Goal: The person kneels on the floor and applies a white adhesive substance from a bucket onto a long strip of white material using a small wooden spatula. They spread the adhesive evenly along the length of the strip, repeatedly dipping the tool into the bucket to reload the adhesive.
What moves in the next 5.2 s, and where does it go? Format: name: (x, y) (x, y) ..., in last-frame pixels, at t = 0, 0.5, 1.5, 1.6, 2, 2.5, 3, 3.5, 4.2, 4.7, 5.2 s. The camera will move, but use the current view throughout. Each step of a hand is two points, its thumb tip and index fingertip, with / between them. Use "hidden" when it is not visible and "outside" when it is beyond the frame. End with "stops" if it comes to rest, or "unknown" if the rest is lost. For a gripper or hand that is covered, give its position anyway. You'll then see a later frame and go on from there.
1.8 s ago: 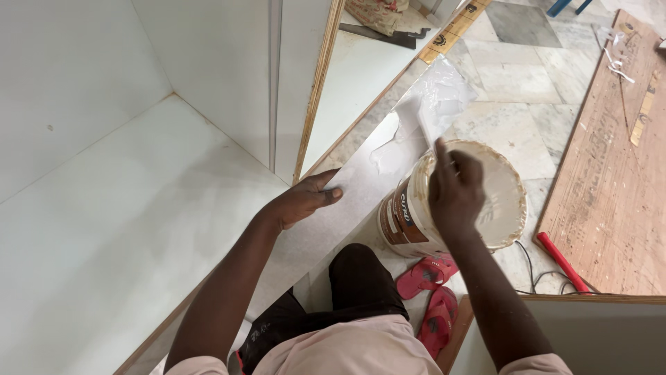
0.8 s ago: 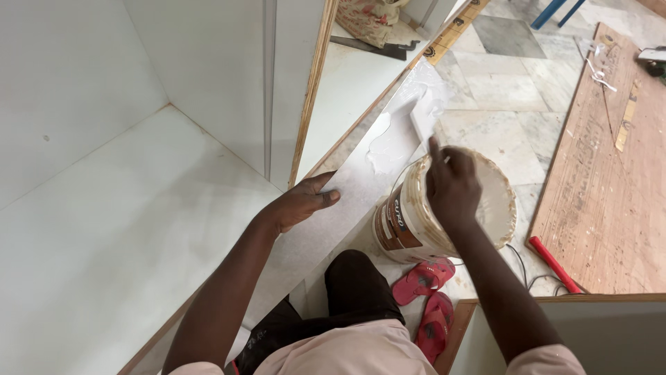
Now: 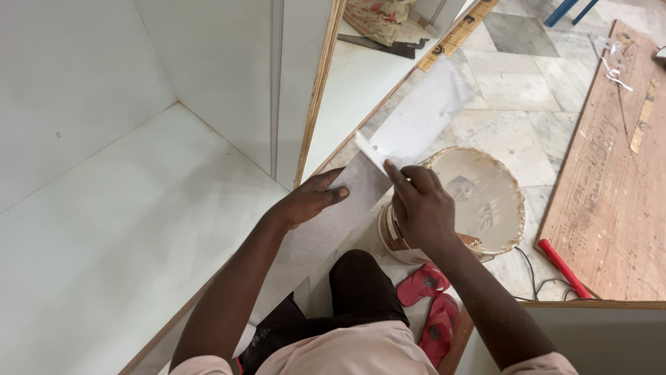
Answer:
long white laminate strip: (359, 185) (354, 179) (358, 179) (356, 180) (352, 180) (357, 168) (355, 175) (355, 172) (356, 171) (353, 170) (350, 150)
small gold and white spatula: (377, 158) (403, 193) (396, 150) (373, 168) (392, 190) (383, 192) (402, 140) (393, 129) (399, 129) (383, 144) (331, 165)
left hand: (351, 189)/(344, 168) (343, 179)/(339, 158) (351, 181)/(342, 159) (348, 179)/(342, 157) (350, 169)/(345, 154) (357, 216)/(322, 145) (343, 221)/(319, 158) (343, 217)/(315, 161) (345, 216)/(319, 158) (347, 211)/(312, 161) (348, 205)/(310, 164)
right hand: (400, 187)/(392, 161) (421, 214)/(416, 198) (419, 179)/(408, 154) (397, 199)/(388, 177) (384, 198)/(386, 193) (382, 196)/(385, 191) (413, 169)/(411, 145) (404, 164)/(399, 137) (418, 159)/(411, 136) (398, 182)/(391, 156) (361, 195)/(341, 174)

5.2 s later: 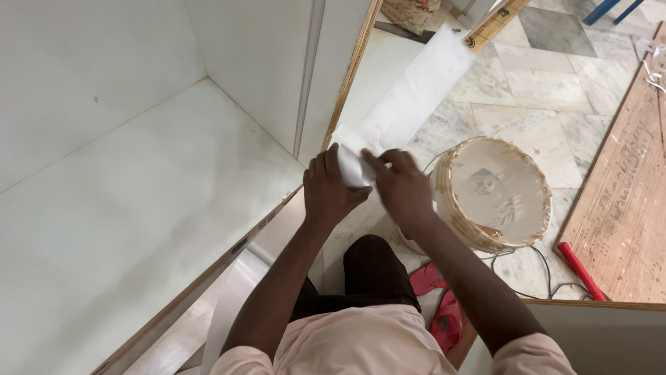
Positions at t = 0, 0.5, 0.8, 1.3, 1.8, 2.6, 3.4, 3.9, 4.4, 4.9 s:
long white laminate strip: (375, 133) (368, 151) (369, 130) (359, 140) (374, 148) (355, 165) (351, 167) (347, 172) stops
small gold and white spatula: (356, 146) (408, 106) (352, 142) (387, 172) (391, 179) (421, 175) (388, 156) (379, 141) (363, 152) (382, 154)
left hand: (368, 189)/(334, 144) (369, 184)/(334, 138) (370, 182)/(329, 142) (365, 178)/(325, 135) (375, 175)/(344, 137) (334, 217)/(309, 161) (338, 218)/(310, 167) (339, 219)/(312, 169) (340, 218)/(310, 168) (336, 217)/(303, 167)
right hand: (383, 179)/(366, 155) (427, 132)/(415, 112) (377, 171)/(362, 147) (405, 200)/(395, 179) (400, 181)/(397, 175) (430, 178)/(433, 170) (405, 176)/(398, 155) (391, 170)/(386, 147) (379, 172)/(368, 151) (394, 185)/(384, 160)

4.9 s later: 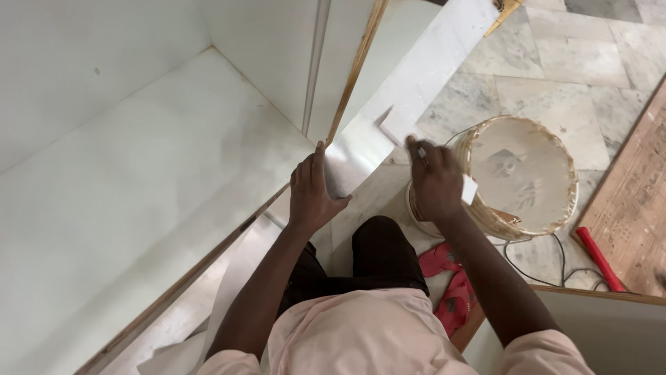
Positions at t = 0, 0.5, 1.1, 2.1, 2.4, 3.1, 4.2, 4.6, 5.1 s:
long white laminate strip: (362, 148) (359, 146) (328, 170) (326, 175) (326, 171) (329, 173) (332, 169) (337, 177) (340, 180)
small gold and white spatula: (404, 133) (550, 195) (477, 234) (434, 226) (431, 216) (450, 207) (436, 195) (440, 204) (445, 202)
flat brown wooden stick: (506, 218) (506, 218) (506, 218) (506, 218) (506, 218) (506, 218) (529, 201) (519, 210) (519, 210)
left hand: (350, 198)/(318, 143) (346, 202)/(318, 146) (320, 233)/(290, 178) (315, 237)/(290, 180) (315, 235)/(290, 176) (316, 234)/(294, 175) (320, 232)/(296, 175) (324, 233)/(301, 178) (328, 233)/(307, 177)
right hand: (414, 167)/(406, 140) (547, 188)/(554, 175) (454, 232)/(454, 230) (438, 222)/(443, 223) (441, 205)/(440, 204) (458, 195)/(452, 204) (468, 233)/(468, 229) (447, 202)/(445, 209) (449, 195)/(443, 209)

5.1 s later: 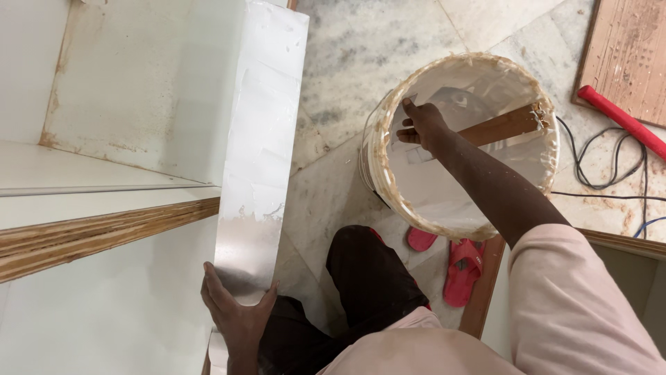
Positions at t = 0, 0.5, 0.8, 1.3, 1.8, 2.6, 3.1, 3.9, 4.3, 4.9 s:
long white laminate strip: (252, 219) (258, 208) (255, 206) (268, 208) (267, 212) (238, 229) (230, 229) (227, 237) (205, 246) (218, 244)
small gold and white spatula: (406, 109) (404, 147) (406, 153) (408, 163) (453, 118) (268, 211) (309, 191) (313, 167) (306, 185) (232, 190)
left hand: (276, 283)/(206, 266) (282, 275)/(211, 248) (282, 273)/(211, 243) (292, 263)/(218, 237) (293, 258)/(214, 233) (278, 251)/(176, 234) (271, 253)/(168, 239) (275, 279)/(171, 227) (257, 280)/(143, 236) (263, 250)/(140, 224)
right hand: (405, 99)/(410, 112) (414, 153)/(423, 150) (384, 156)/(386, 154) (399, 159)/(398, 159) (470, 110)/(452, 100) (336, 234)/(290, 222) (372, 212)/(326, 191) (299, 192)/(258, 158) (264, 227)/(249, 174) (285, 207)/(273, 189)

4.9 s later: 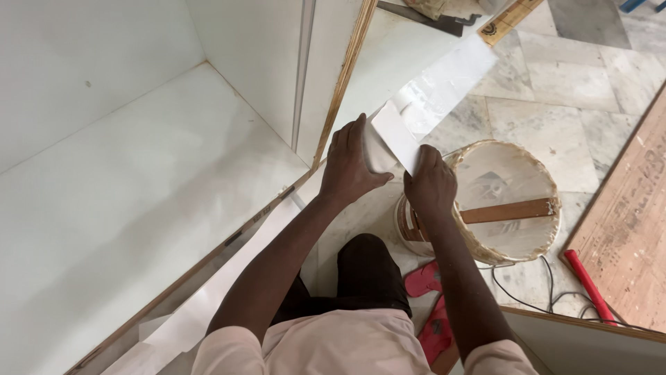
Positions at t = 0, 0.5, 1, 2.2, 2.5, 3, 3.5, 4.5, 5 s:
long white laminate strip: (377, 154) (383, 141) (389, 144) (405, 160) (415, 175) (415, 193) (387, 211) stops
small gold and white spatula: (398, 139) (425, 161) (477, 134) (468, 216) (472, 253) (479, 267) (473, 214) (452, 181) (460, 184)
left hand: (391, 178)/(360, 113) (392, 176)/(361, 115) (393, 181)/(361, 118) (407, 199)/(385, 133) (414, 207)/(398, 149) (412, 229)/(399, 164) (378, 202)/(378, 189) (370, 202)/(374, 193) (369, 201)/(373, 193)
right hand: (408, 170)/(423, 149) (459, 183)/(459, 167) (466, 164)/(466, 156) (458, 212)/(446, 205) (450, 258)/(444, 250) (474, 270)/(469, 258) (480, 243)/(482, 232) (461, 211)/(457, 192) (457, 214)/(462, 194)

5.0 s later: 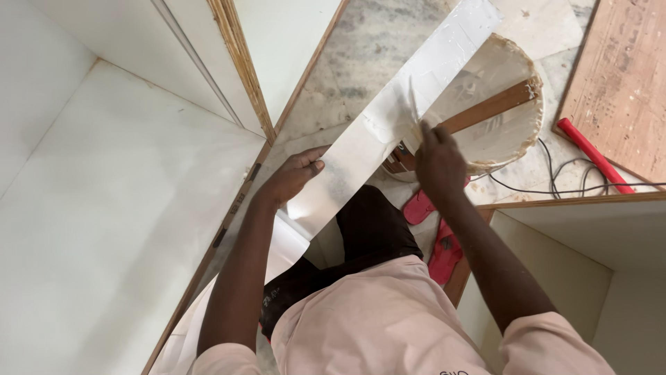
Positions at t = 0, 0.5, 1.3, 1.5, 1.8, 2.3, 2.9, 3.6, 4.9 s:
long white laminate strip: (346, 169) (345, 169) (342, 173) (344, 169) (340, 172) (343, 175) (333, 179) (338, 180) (334, 175)
small gold and white spatula: (417, 110) (436, 108) (454, 112) (424, 112) (382, 141) (387, 105) (373, 182) (381, 123) (376, 137)
left hand: (324, 162)/(329, 150) (323, 160)/(331, 150) (322, 159)/(331, 150) (325, 159)/(331, 149) (325, 160)/(330, 148) (327, 161)/(332, 150) (324, 159)/(330, 152) (329, 165)/(328, 151) (310, 166)/(319, 159)
right hand: (422, 145)/(423, 121) (451, 139)/(444, 115) (479, 143)/(466, 125) (443, 141)/(434, 124) (405, 172)/(395, 150) (411, 132)/(398, 114) (394, 214)/(387, 187) (391, 170)/(392, 139) (391, 171)/(386, 151)

